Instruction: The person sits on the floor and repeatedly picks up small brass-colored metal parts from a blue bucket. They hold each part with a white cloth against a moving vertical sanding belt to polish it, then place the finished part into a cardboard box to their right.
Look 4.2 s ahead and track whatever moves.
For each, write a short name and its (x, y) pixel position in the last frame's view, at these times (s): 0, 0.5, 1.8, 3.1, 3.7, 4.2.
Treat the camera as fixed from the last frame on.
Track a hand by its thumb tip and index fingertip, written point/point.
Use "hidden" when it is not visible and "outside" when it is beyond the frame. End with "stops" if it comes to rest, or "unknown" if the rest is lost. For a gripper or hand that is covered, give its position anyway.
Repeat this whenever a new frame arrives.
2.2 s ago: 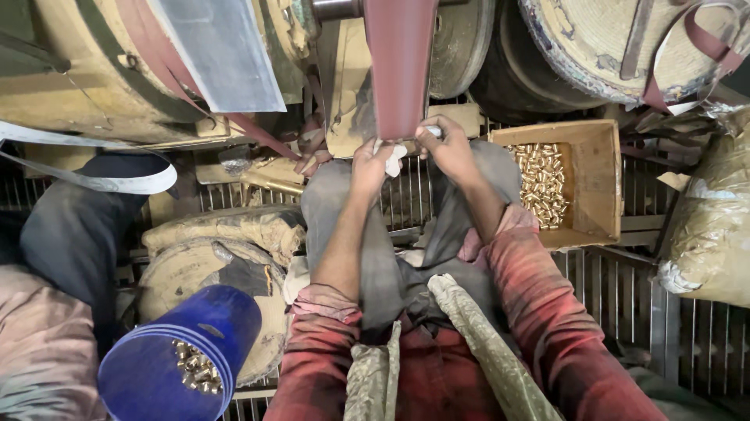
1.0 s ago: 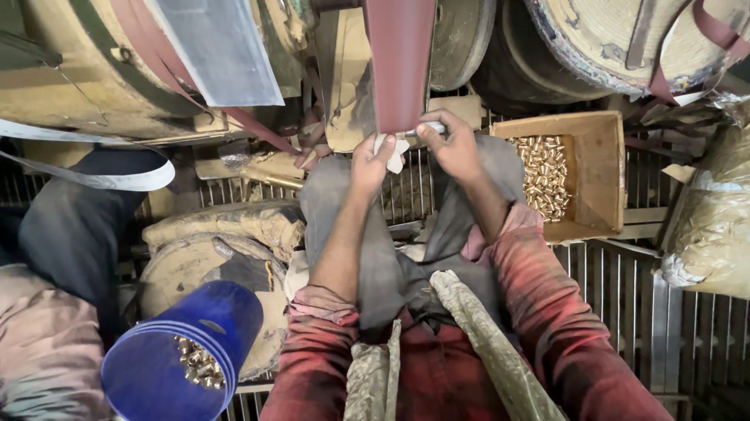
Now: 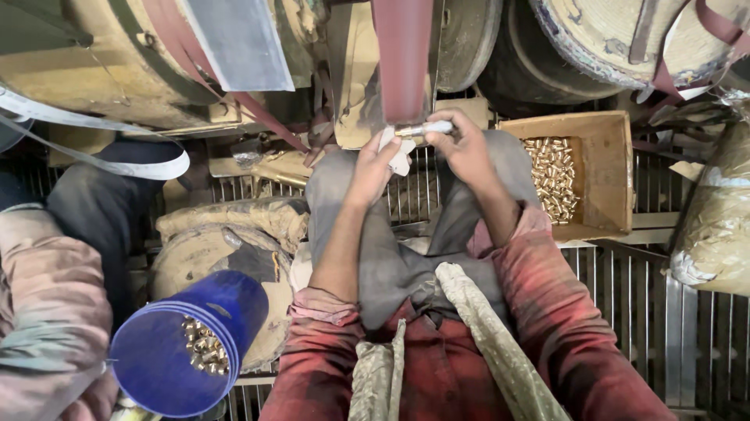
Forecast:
white cloth: (397, 153) (403, 150) (397, 177) (401, 150) (391, 162) (295, 224)
silver holder rod: (437, 127) (437, 123) (431, 191) (436, 125) (433, 157) hidden
small brass part: (409, 131) (411, 130) (413, 176) (408, 129) (406, 151) hidden
left hand: (396, 139)/(405, 133) (401, 131)/(409, 127) (397, 177)/(406, 156) (399, 133)/(406, 133) (400, 160)/(403, 144) (302, 229)/(288, 208)
right hand: (428, 135)/(431, 121) (425, 120)/(426, 117) (413, 198)/(425, 175) (423, 127)/(425, 122) (416, 161)/(427, 144) (574, 167)/(579, 158)

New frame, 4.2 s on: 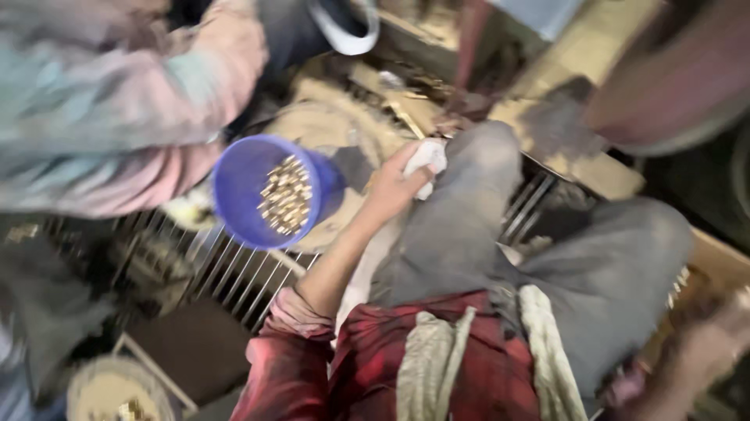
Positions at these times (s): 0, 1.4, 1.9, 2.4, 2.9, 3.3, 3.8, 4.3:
white cloth: (428, 161) hidden hidden hidden (494, 160) (530, 181) (553, 157) (552, 156)
silver holder rod: hidden (598, 223) (488, 203) (558, 218) (589, 229) (588, 188) (611, 158) (615, 154)
small brass part: hidden hidden hidden (560, 186) (568, 200) (556, 178) (578, 147) (577, 144)
right hand: (711, 299)/(721, 295) (580, 239)/(597, 219) (479, 211)/(483, 195) (550, 216)/(554, 201) (573, 228)/(575, 209) (582, 194)/(590, 178) (602, 154)/(603, 148) (605, 145)/(604, 142)

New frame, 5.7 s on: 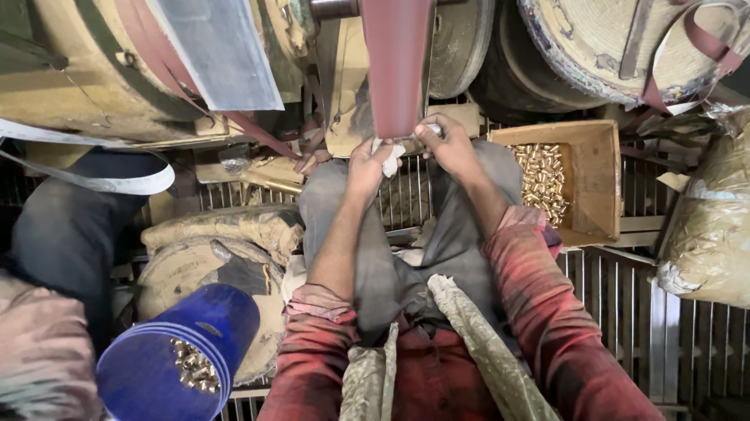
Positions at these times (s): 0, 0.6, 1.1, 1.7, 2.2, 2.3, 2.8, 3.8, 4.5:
white cloth: (391, 159) (388, 164) (390, 160) (391, 159) (389, 164) (389, 162) (392, 160) (391, 186) (157, 346)
silver holder rod: (430, 130) (429, 145) (426, 135) (417, 135) (428, 138) (426, 135) (431, 132) (442, 170) hidden
left hand: (390, 143)/(395, 140) (386, 153)/(395, 145) (389, 144)/(397, 141) (389, 141)/(396, 138) (389, 150)/(396, 144) (389, 146)/(396, 142) (389, 142)/(396, 140) (392, 194)/(387, 170) (156, 334)/(157, 335)
right hand: (415, 125)/(415, 128) (420, 153)/(424, 139) (417, 138)/(419, 132) (421, 113)/(416, 132) (419, 146)/(421, 134) (417, 142)/(419, 131) (420, 127)/(417, 132) (446, 181)/(443, 174) (561, 162)/(554, 166)

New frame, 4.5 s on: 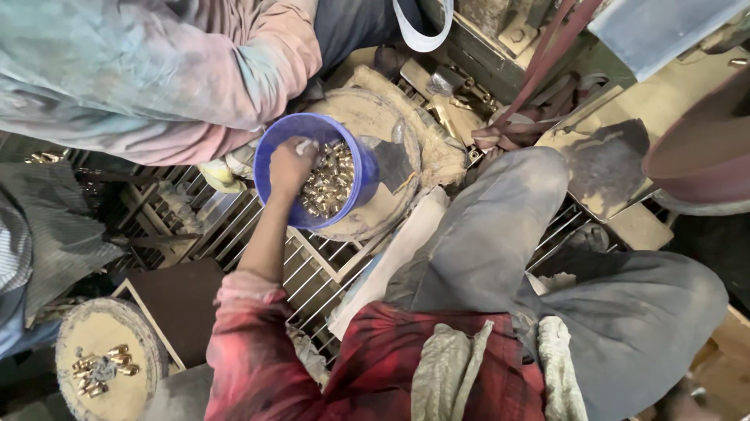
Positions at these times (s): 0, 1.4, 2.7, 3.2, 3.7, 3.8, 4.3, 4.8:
white cloth: (305, 149) (482, 226) (560, 230) (591, 208) (594, 206) (594, 205) (593, 200) (598, 206)
silver holder rod: hidden (523, 243) (593, 268) (652, 223) (659, 218) (661, 217) (625, 225) (661, 221)
small brass part: hidden (498, 230) (578, 251) (625, 205) (623, 201) (625, 200) (609, 209) (628, 203)
left hand: (314, 141)/(310, 141) (489, 238)/(493, 220) (561, 242)/(572, 221) (609, 199)/(612, 203) (611, 194)/(614, 197) (613, 193)/(617, 195) (607, 205)/(607, 199) (615, 196)/(616, 203)
right hand: (735, 358)/(719, 354) (511, 251)/(519, 230) (600, 272)/(584, 261) (641, 223)/(646, 213) (653, 207)/(647, 206) (653, 206)/(648, 204) (644, 224)/(628, 225) (659, 210)/(647, 213)

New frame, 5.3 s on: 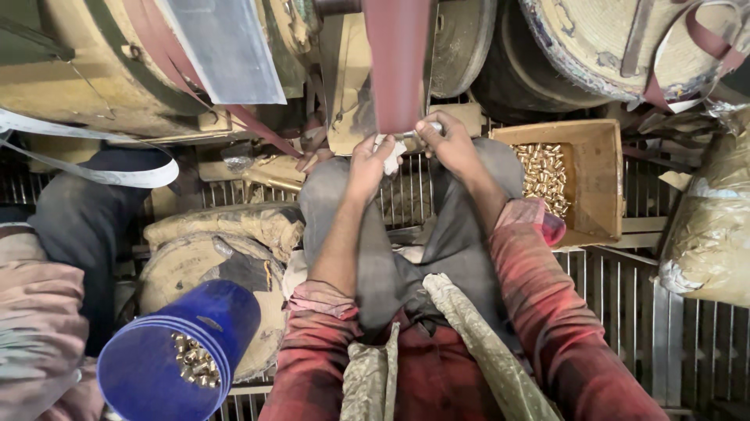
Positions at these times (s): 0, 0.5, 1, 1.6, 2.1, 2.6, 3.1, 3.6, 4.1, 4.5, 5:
white cloth: (391, 156) (386, 161) (390, 157) (391, 156) (388, 162) (393, 157) (394, 157) (386, 163) (383, 189) (226, 262) (176, 325)
silver holder rod: (430, 127) (427, 144) (426, 132) (421, 132) (428, 142) (427, 130) (431, 129) (427, 147) (441, 205) (566, 195) (575, 205)
small brass part: (403, 136) (399, 146) (400, 137) (401, 138) (400, 145) (401, 136) (403, 137) (398, 146) (437, 178) (576, 172) hidden
left hand: (391, 139)/(397, 139) (387, 154)/(393, 143) (390, 140)/(398, 140) (391, 138)/(399, 137) (387, 151)/(395, 144) (391, 139)/(398, 138) (391, 138)/(399, 136) (387, 152)/(393, 144) (383, 195)/(383, 176) (227, 260)/(223, 244) (185, 321)/(171, 319)
right hand: (416, 122)/(416, 128) (420, 152)/(419, 137) (418, 137)/(421, 128) (421, 115)/(417, 129) (420, 149)/(422, 136) (417, 133)/(418, 127) (423, 121)/(418, 128) (415, 140)/(416, 145) (435, 186)/(423, 179) (584, 183)/(557, 184) (592, 182)/(577, 183)

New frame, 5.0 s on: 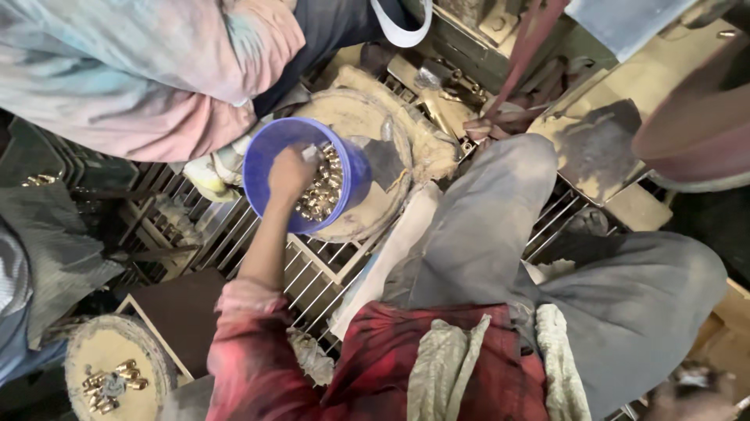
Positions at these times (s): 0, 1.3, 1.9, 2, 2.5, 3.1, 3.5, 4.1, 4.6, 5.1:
white cloth: (309, 153) (293, 141) (454, 204) (465, 212) (478, 239) (482, 180) (564, 212) (589, 185) stops
silver holder rod: (694, 378) (698, 334) (504, 243) (498, 238) (505, 247) (622, 256) (608, 251) (650, 197) (654, 196) (640, 207)
small brass part: hidden hidden (466, 222) (475, 227) (532, 227) (604, 226) (582, 226) (620, 181) (616, 180) (611, 187)
left hand: (319, 156)/(308, 146) (307, 144)/(300, 137) (460, 217)/(457, 203) (470, 221)/(467, 208) (469, 243)/(493, 227) (482, 189)/(488, 163) (567, 225)/(578, 206) (607, 177)/(608, 182) (602, 175)/(607, 176) (601, 184)/(604, 177)
right hand: (738, 377)/(720, 363) (733, 323)/(734, 307) (490, 248)/(502, 226) (485, 244)/(492, 224) (491, 247)/(502, 237) (609, 257)/(615, 238) (598, 251)/(600, 234) (639, 193)/(645, 184) (643, 184)/(643, 182) (629, 204)/(634, 197)

